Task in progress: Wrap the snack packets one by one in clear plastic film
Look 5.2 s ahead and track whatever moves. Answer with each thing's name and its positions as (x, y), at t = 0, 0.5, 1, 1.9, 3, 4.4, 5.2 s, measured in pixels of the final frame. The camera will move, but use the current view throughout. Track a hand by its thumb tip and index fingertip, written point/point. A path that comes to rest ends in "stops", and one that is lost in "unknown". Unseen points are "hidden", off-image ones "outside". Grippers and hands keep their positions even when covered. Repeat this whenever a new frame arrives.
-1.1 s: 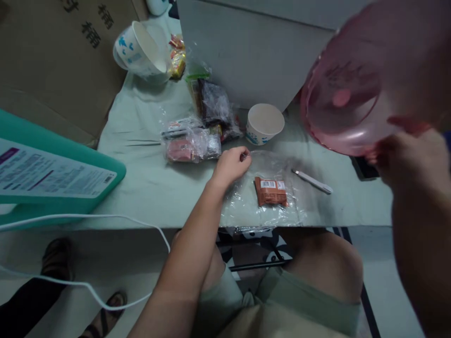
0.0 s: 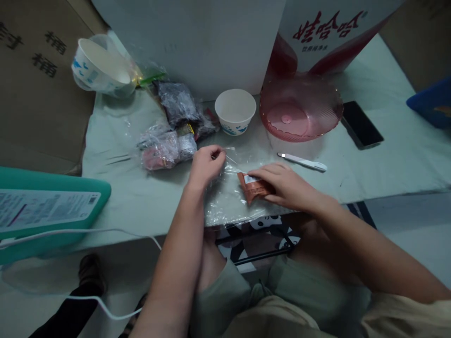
orange-brown snack packet: (255, 186) (298, 118) stops
clear plastic film sheet: (250, 192) (261, 192) (258, 189) (249, 196) (268, 177) (261, 213) (262, 160)
left hand: (223, 154)/(225, 159) (233, 155)/(235, 160) (238, 183)/(238, 153) (191, 180)/(232, 175) (221, 162)/(216, 159) (247, 205)/(252, 182) (249, 170)/(223, 141)
right hand: (260, 193)/(246, 176) (292, 134)/(297, 100) (283, 161)/(282, 154) (272, 181)/(278, 150) (313, 162)/(312, 164) (271, 209)/(264, 195) (288, 172)/(291, 146)

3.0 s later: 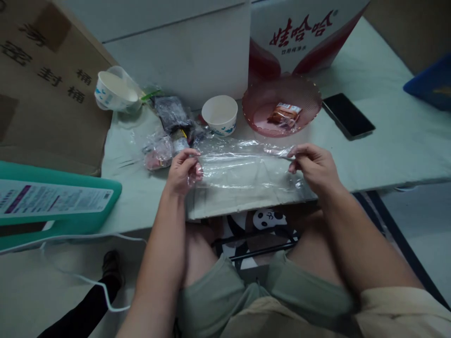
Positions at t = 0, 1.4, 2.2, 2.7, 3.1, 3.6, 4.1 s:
clear plastic film sheet: (245, 171) (236, 203) (239, 155) (242, 167) (243, 181) (241, 176) (242, 169)
left hand: (201, 159)/(199, 156) (220, 194)/(228, 174) (225, 164)/(206, 141) (233, 179)/(237, 169) (229, 168)/(227, 173) (228, 172)/(228, 164) (231, 172)/(224, 153)
right hand: (288, 154)/(288, 156) (247, 199)/(243, 187) (261, 164)/(268, 141) (257, 172)/(254, 171) (253, 182)/(254, 169) (261, 166)/(258, 161) (258, 169)/(263, 157)

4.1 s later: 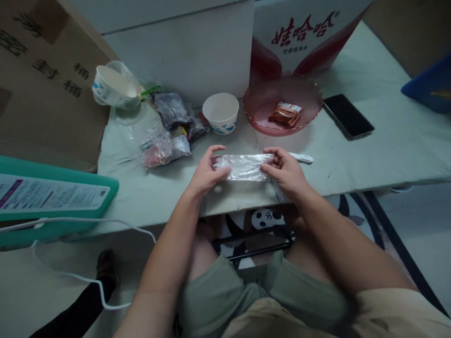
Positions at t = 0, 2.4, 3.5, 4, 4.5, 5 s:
pink snack packet in clear wrap: (157, 150) hidden hidden (224, 155) (231, 144) (247, 161)
right hand: (259, 166)/(264, 155) (260, 156)/(256, 152) (237, 171)/(234, 167) (233, 169)/(236, 155) (238, 178)/(234, 149) (252, 153)/(252, 130)

